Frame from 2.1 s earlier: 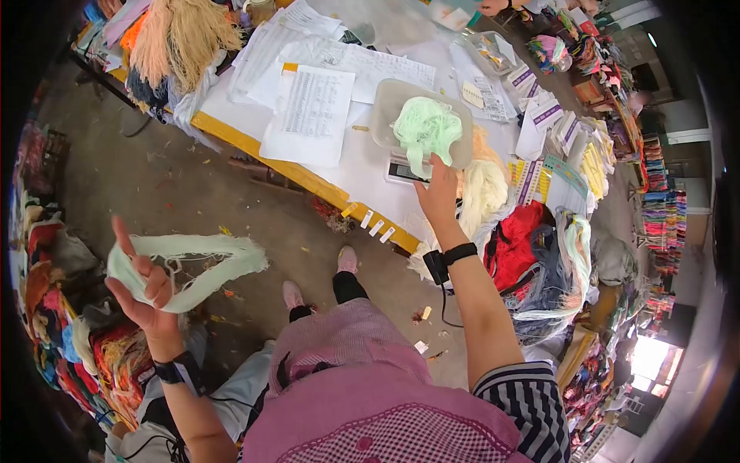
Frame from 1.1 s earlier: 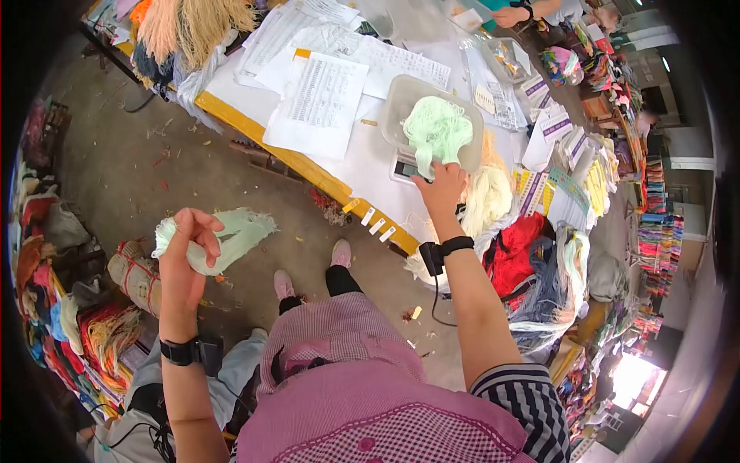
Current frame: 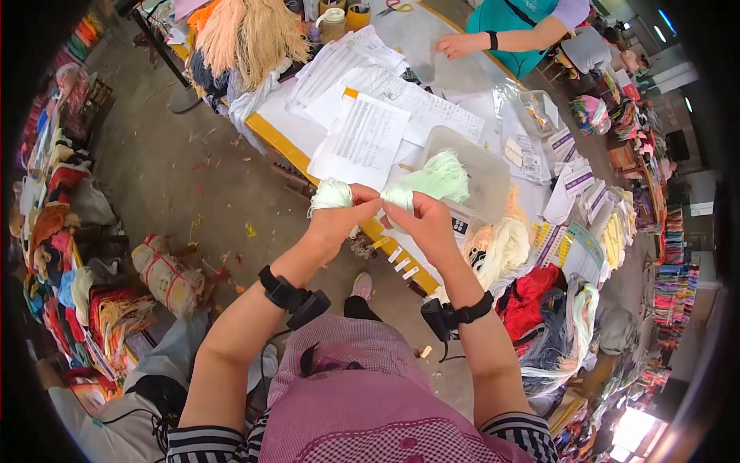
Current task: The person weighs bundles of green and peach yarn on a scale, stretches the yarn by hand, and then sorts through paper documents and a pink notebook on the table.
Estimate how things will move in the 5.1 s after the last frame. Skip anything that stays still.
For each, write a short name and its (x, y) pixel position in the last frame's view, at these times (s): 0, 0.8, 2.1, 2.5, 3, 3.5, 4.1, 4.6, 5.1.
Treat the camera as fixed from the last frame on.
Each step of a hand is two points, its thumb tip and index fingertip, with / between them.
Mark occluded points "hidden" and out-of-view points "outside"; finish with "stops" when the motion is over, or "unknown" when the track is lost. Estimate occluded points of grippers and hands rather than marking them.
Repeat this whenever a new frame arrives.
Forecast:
pale green yarn bundle: (430, 183) (530, 147) (505, 160) (460, 180) (458, 186) (458, 186) (461, 180) (437, 179) (255, 277)
pale green yarn bundle: (331, 197) (229, 235) (230, 265) (253, 255) (260, 258) (269, 265) (285, 245) (250, 253) (209, 270)
left hand: (380, 203)/(384, 201) (188, 227)/(190, 229) (184, 248)/(193, 255) (221, 239)/(230, 251) (245, 243)/(266, 247) (257, 245)/(276, 248) (268, 238)/(284, 243) (183, 256)/(202, 201) (249, 304)/(243, 232)
right hand: (393, 208)/(387, 205) (657, 99)/(648, 98) (559, 120)/(566, 117) (448, 220)/(468, 203) (444, 259)/(462, 243) (441, 258)/(455, 246) (444, 222)/(460, 213) (365, 188)/(377, 180) (270, 275)/(278, 260)

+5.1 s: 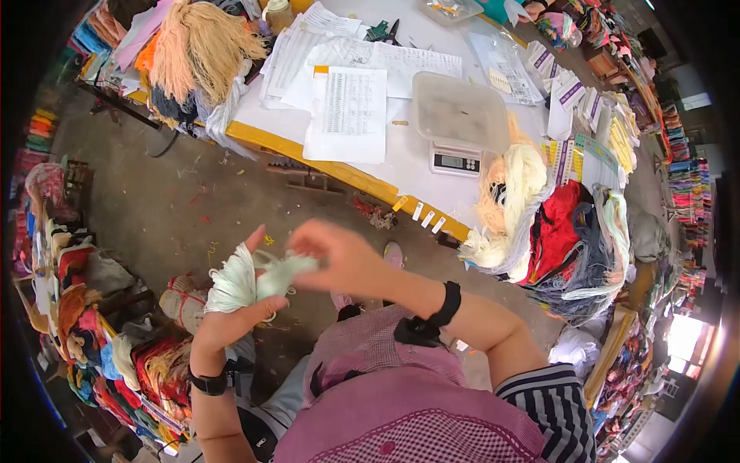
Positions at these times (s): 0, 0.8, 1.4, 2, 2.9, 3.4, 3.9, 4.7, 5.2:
pale green yarn bundle: (283, 273) (277, 254) (230, 303) (204, 328) (332, 412) (617, 371) (621, 328) (616, 258) (610, 266)
pale green yarn bundle: (234, 284) (233, 276) (199, 328) (160, 381) (213, 401) (253, 283) (264, 249) (284, 247) (342, 231)
small yellow label: (400, 204) (349, 206) (274, 317) (257, 383) hidden hidden hidden hidden hidden
left hand: (286, 305)/(257, 233) (269, 285)/(245, 229) (265, 354)/(241, 255) (242, 409)/(230, 385) (211, 396)/(165, 311) (185, 223)/(199, 204) (197, 203)/(208, 189) (228, 223)/(239, 222) (293, 235)/(293, 227)
right hand: (299, 267)/(302, 249) (359, 215)/(359, 222) (276, 314)/(284, 295) (254, 387)/(265, 379) (390, 462)/(388, 433) unknown

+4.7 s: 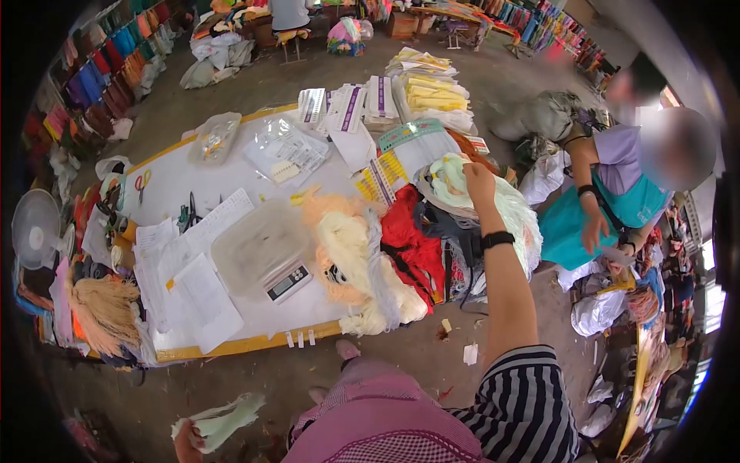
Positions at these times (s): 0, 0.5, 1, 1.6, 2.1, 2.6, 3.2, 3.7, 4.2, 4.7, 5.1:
pale green yarn bundle: (222, 421) (253, 382) (245, 382) (233, 381) (175, 387) (139, 395) (115, 361) (110, 324) (332, 158) (357, 155) (357, 155)
left hand: (182, 426)/(189, 422) (226, 409)/(225, 403) (250, 387)/(249, 385) (199, 394)/(209, 403) (120, 410)/(155, 429) (92, 430)/(97, 394) (102, 406)/(94, 396) unknown
right hand: (468, 165)/(468, 168) (554, 298)/(569, 287) unknown

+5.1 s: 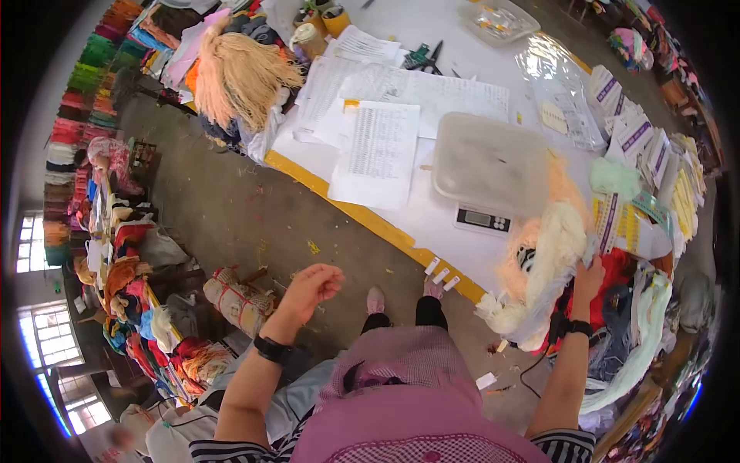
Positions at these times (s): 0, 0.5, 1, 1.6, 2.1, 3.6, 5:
light grey yarn bundle: (557, 287) (519, 337) (352, 319) (257, 127) (269, 126) stops
cream yarn bundle: (550, 260) (550, 260) (550, 260) (550, 260) (550, 260) (546, 269) (558, 285)
left hand: (328, 269)/(335, 270) (364, 306)/(374, 303) (346, 360)/(361, 351) (227, 130)/(230, 122) (360, 214)/(366, 191) (346, 275)/(348, 265) (349, 285)/(349, 280)
right hand: (580, 260)/(596, 255) (528, 354)/(536, 334) (366, 351)/(360, 324) (492, 307)/(491, 306) (501, 296)/(500, 297) (573, 269)/(579, 259) (596, 273)/(595, 258)

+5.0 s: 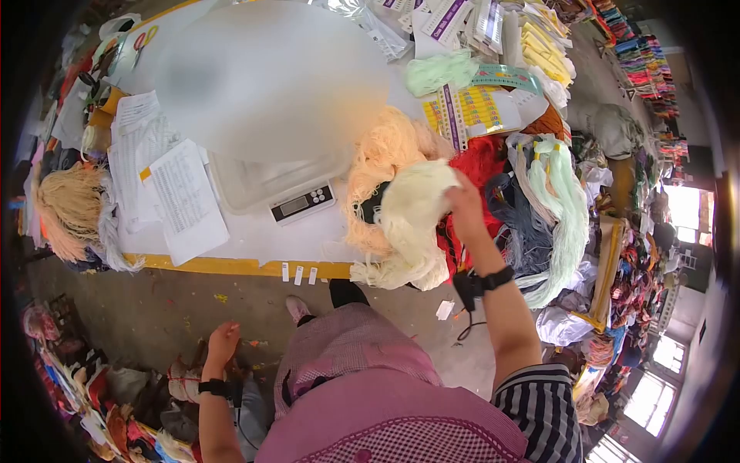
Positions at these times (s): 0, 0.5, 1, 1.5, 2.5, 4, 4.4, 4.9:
cream yarn bundle: (414, 220) (422, 241) stops
peach yarn bundle: (379, 162) (379, 162) (383, 173) hidden (143, 455) (132, 441) (125, 428) (125, 422)
left hand: (236, 330)/(235, 325) (235, 329)/(234, 325) (230, 336)/(228, 330) (162, 397)/(154, 394) (110, 460)/(105, 455) unknown
right hand: (443, 189)/(435, 173) (445, 164)/(458, 155) (472, 136)/(466, 115) unknown

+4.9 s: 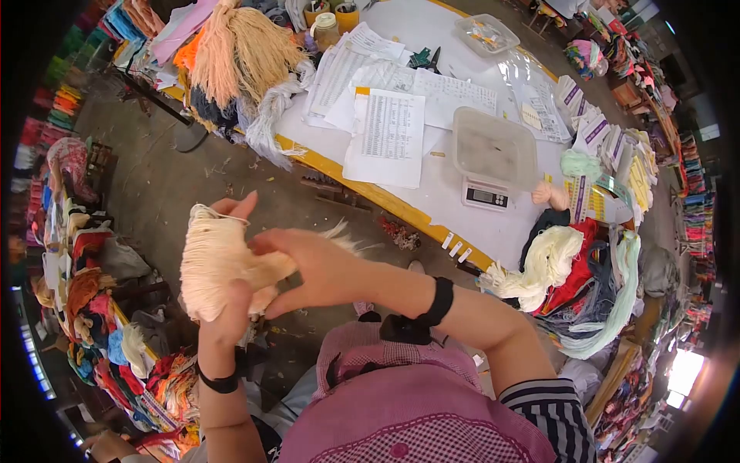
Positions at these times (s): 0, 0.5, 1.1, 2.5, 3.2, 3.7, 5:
peach yarn bundle: (220, 264) (208, 286) (218, 356) (244, 343) (327, 219) (460, 240) outside
left hand: (247, 280)/(248, 203) (233, 295)/(225, 222) (111, 354)/(200, 268) (174, 314)/(198, 320) (138, 278)/(145, 291) (149, 276)/(158, 274) (132, 313)/(130, 277)
right hand: (272, 312)/(256, 248) (265, 319)/(269, 287) (238, 346)/(234, 304) (263, 303)/(250, 292) (654, 33)/(656, 48) unknown

